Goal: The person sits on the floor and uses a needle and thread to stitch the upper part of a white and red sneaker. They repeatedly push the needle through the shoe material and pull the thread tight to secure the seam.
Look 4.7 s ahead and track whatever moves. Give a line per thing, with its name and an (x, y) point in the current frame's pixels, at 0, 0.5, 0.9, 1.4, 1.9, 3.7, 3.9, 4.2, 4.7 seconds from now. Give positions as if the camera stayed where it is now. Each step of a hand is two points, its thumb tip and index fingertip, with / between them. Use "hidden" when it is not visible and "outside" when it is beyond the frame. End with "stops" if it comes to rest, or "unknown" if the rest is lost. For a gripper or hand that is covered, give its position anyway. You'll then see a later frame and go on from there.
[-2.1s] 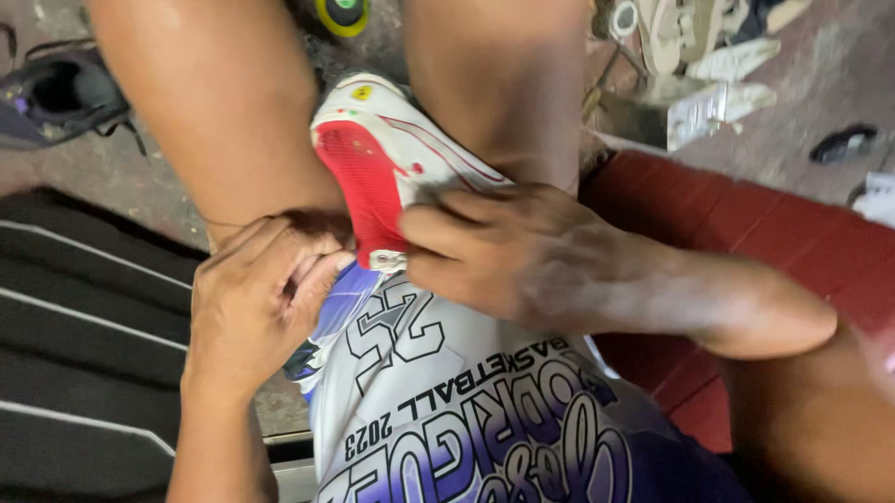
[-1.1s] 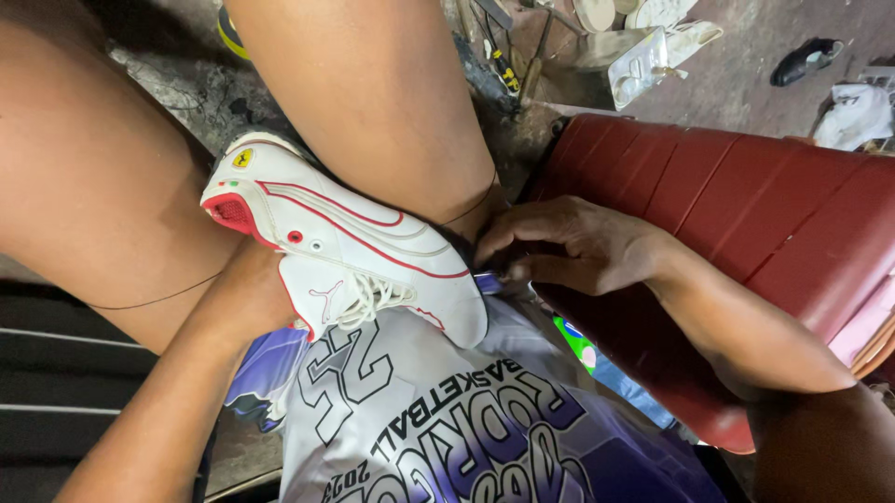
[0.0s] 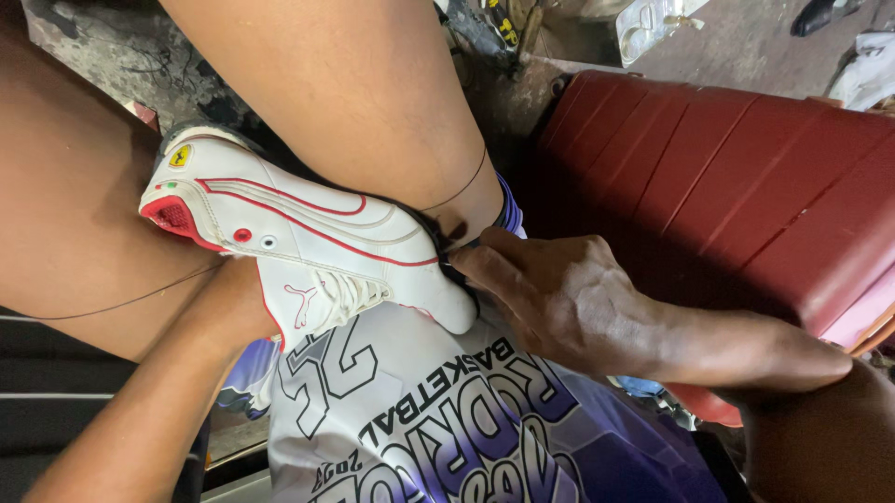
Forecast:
white and red sneaker: (305, 240) (316, 238) (308, 247) (307, 239) (323, 229) (306, 246) (297, 244) (305, 245) (314, 235)
stitching awl: (454, 254) hidden hidden hidden (468, 286) hidden hidden hidden (480, 267)
black thread: (140, 298) (129, 307) (94, 325) (145, 313) (174, 287) (158, 324) (143, 324) (152, 317) (89, 316)
left hand: (340, 291)/(344, 247) (320, 288)/(321, 242) (290, 290)/(290, 252) (511, 289)/(506, 262) (418, 302)/(428, 247) (478, 360)/(467, 185) (479, 343)/(456, 167) (479, 340)/(471, 173) (240, 252)/(229, 233)
right hand: (500, 285)/(460, 254) (475, 284)/(496, 262) (525, 217)/(576, 192) (518, 286)/(569, 250) (468, 306)/(449, 268) unknown

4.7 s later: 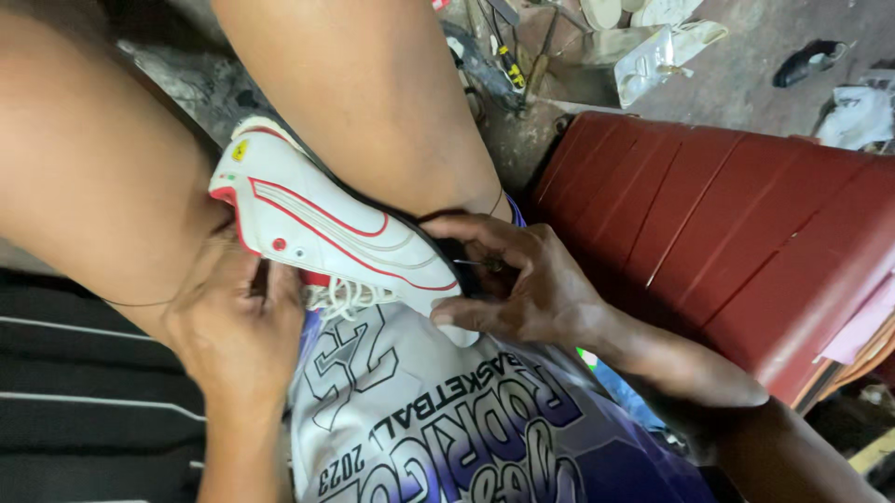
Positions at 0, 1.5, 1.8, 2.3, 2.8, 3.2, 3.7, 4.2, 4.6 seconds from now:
white and red sneaker: (336, 235) (325, 251) (333, 256) (314, 258) (312, 260) (292, 280) (313, 279) (305, 276) (309, 301)
stitching awl: (487, 264) (487, 258) (492, 263) (492, 269) (485, 273) (551, 196) (475, 209) (487, 248) (541, 248)
black thread: (140, 303) (186, 302) (170, 307) (135, 319) (131, 320) (143, 315) (151, 338) (164, 317) (478, 220)
left hand: (270, 251)/(262, 232) (112, 304)/(103, 305) (301, 301)/(280, 263) (305, 307)/(301, 267) (304, 306)/(296, 276) (297, 362)/(278, 341) (320, 337)/(305, 293) (403, 386)/(382, 319) (368, 417)/(332, 343)
right hand: (444, 322)/(437, 223) (448, 298)/(433, 240) (453, 301)/(435, 238) (470, 325)/(437, 222) (473, 324)/(459, 262) (544, 217)/(534, 241) (452, 215)/(478, 246) (500, 217)/(482, 270) (538, 260)/(515, 240)

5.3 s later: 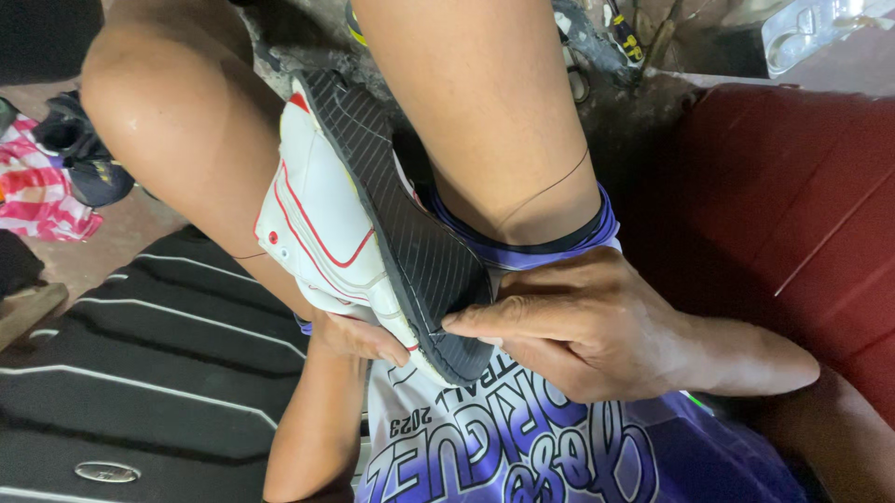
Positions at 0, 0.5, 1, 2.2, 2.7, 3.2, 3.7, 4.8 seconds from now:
white and red sneaker: (366, 240) (356, 214) (328, 210) (346, 207) (377, 215) (309, 242) (361, 237) (376, 224)
stitching awl: (468, 335) (477, 294) (476, 277) hidden hidden hidden hidden hidden
black thread: (545, 189) (545, 189) (545, 189) (545, 189) (393, 235) (261, 275) (256, 265) (275, 262)
left hand: (412, 352)/(395, 298) (432, 316)/(419, 280) (443, 301)/(428, 266) (449, 295)/(436, 273) (232, 274)/(240, 275) (318, 296)/(298, 275) (294, 265)/(305, 258) (407, 266)/(413, 223)
right hand: (500, 326)/(455, 318) (500, 290)/(464, 277) (506, 279)/(469, 258) (493, 264)/(486, 257) (519, 245)/(501, 237) (389, 305)/(344, 281) (451, 317)/(411, 320) (529, 269)/(514, 252)

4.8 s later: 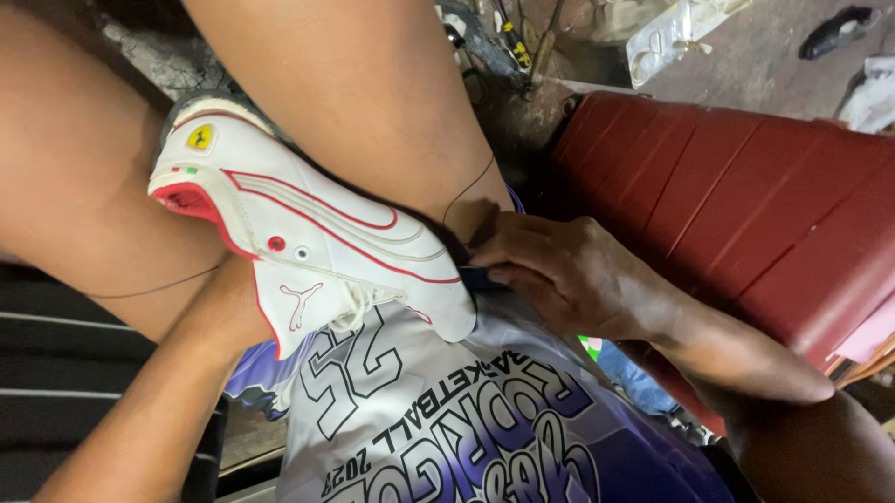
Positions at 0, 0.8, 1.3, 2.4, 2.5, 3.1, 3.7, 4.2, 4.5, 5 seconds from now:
white and red sneaker: (315, 235) (315, 227) (307, 231) (320, 200) (322, 205) (315, 212) (303, 218) (321, 220) (321, 227) (311, 224)
black thread: (161, 286) (168, 279) (150, 279) (162, 265) (169, 269) (171, 273) (167, 283) (129, 286) (108, 287) (98, 287)
left hand: (355, 281)/(359, 232) (345, 274)/(349, 228) (327, 283)/(330, 239) (455, 266)/(472, 211) (459, 279)/(492, 209) (495, 316)/(505, 161) (496, 311)/(501, 150) (185, 247)/(197, 212) (273, 287)/(290, 274) (263, 279)/(219, 314)
right hand: (498, 276)/(485, 259) (495, 274)/(484, 257) (481, 273)/(540, 248) (475, 305)/(471, 262) (502, 280)/(504, 277) (550, 180)/(541, 171) (554, 242)/(540, 211) (523, 267)/(506, 220) (439, 303)/(445, 230) (436, 298)/(448, 234)

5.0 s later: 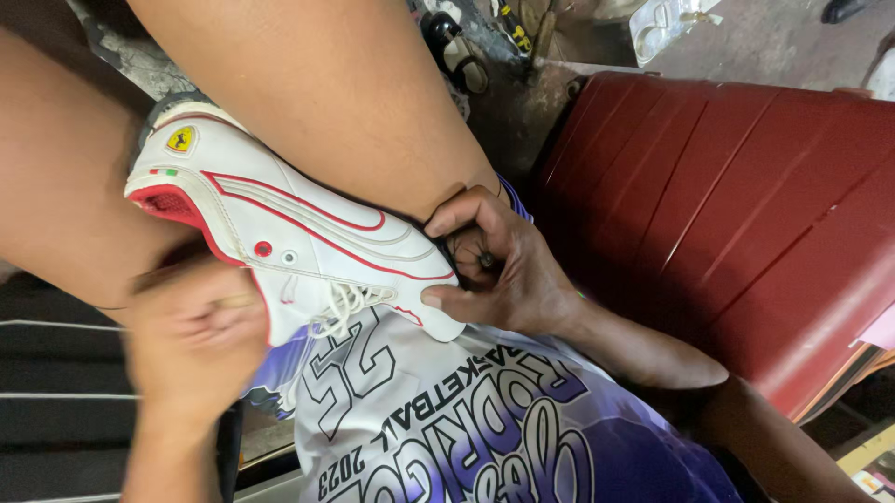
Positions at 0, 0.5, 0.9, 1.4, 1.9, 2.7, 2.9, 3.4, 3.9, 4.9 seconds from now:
white and red sneaker: (301, 235) (308, 242) (314, 240) (296, 250) (297, 253) (328, 268) (316, 258) (323, 287) (308, 259) (272, 208)
stitching awl: (484, 260) (482, 259) (486, 256) (514, 247) (548, 236) (504, 254) (490, 259) (550, 265) (448, 380) (419, 283)
black thread: (109, 307) (141, 277) (98, 275) (104, 287) (115, 284) (158, 294) (131, 282) (114, 282) stops
left hand: (261, 291)/(220, 328) (14, 327)/(18, 304) (296, 304)/(273, 284) (307, 289)/(290, 246) (289, 321)/(294, 275) (277, 378)/(310, 282) (399, 369)/(377, 275) (350, 379)/(309, 265) (371, 380)/(298, 268) (393, 314)/(363, 280)
right hand: (431, 300)/(438, 236) (439, 302)/(443, 236) (444, 299)/(449, 231) (496, 333)/(479, 220) (504, 252)/(509, 253) (474, 217)/(488, 251) (524, 234)/(481, 269) (535, 263)/(512, 251) (471, 369)/(442, 365) (446, 279)/(412, 263)

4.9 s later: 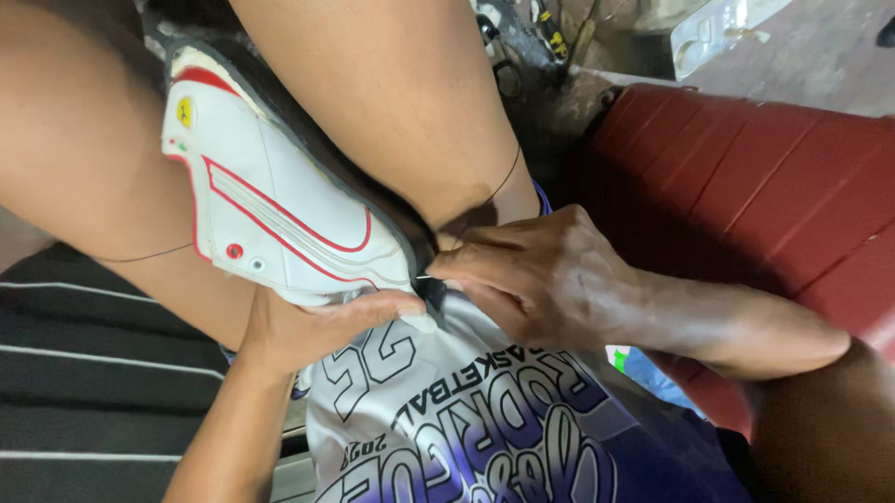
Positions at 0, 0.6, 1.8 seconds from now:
white and red sneaker: (301, 196) (284, 204) (308, 217)
left hand: (411, 308)/(384, 272) (425, 287)/(395, 270) (379, 333)/(360, 317)
right hand: (467, 277)/(434, 259) (467, 273)/(440, 245) (474, 265)/(465, 254)

